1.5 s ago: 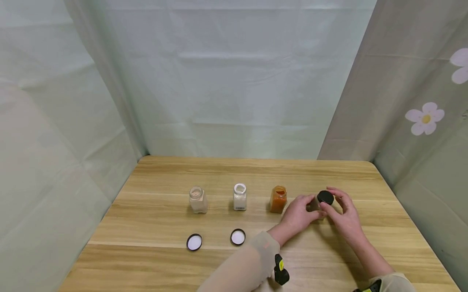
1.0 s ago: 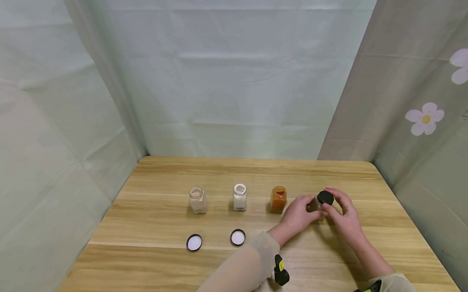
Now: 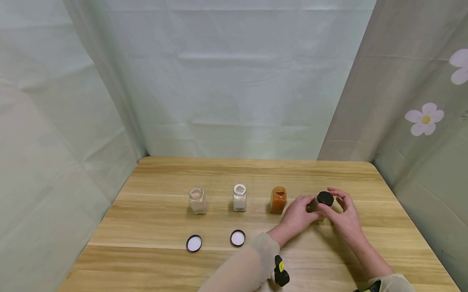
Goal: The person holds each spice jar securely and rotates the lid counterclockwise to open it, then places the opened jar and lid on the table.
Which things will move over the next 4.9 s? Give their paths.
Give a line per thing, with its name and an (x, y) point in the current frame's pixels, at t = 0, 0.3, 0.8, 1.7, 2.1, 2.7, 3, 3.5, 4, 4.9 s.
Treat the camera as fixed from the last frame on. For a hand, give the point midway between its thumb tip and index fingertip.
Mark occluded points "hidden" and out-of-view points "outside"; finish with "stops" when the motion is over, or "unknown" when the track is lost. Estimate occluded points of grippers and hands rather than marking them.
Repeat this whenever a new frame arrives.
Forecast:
black jar lid with white liner: (325, 198) (325, 198) (325, 198) (325, 198) (325, 197) (325, 198) (325, 197) (325, 197) (325, 197) (338, 197)
right hand: (318, 199) (317, 199) (318, 198) (318, 197) (318, 196) (318, 199) (318, 199) (319, 199) (319, 196) (330, 198)

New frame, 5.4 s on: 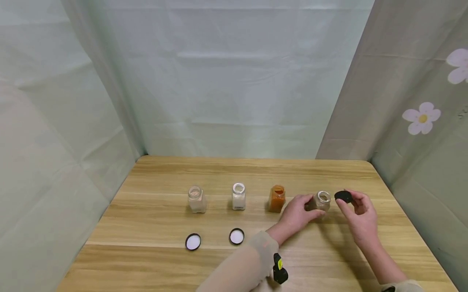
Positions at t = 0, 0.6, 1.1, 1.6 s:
black jar lid with white liner: (344, 196) (350, 203) (337, 227) (324, 237)
right hand: (335, 197) (342, 205) (327, 224) (314, 238)

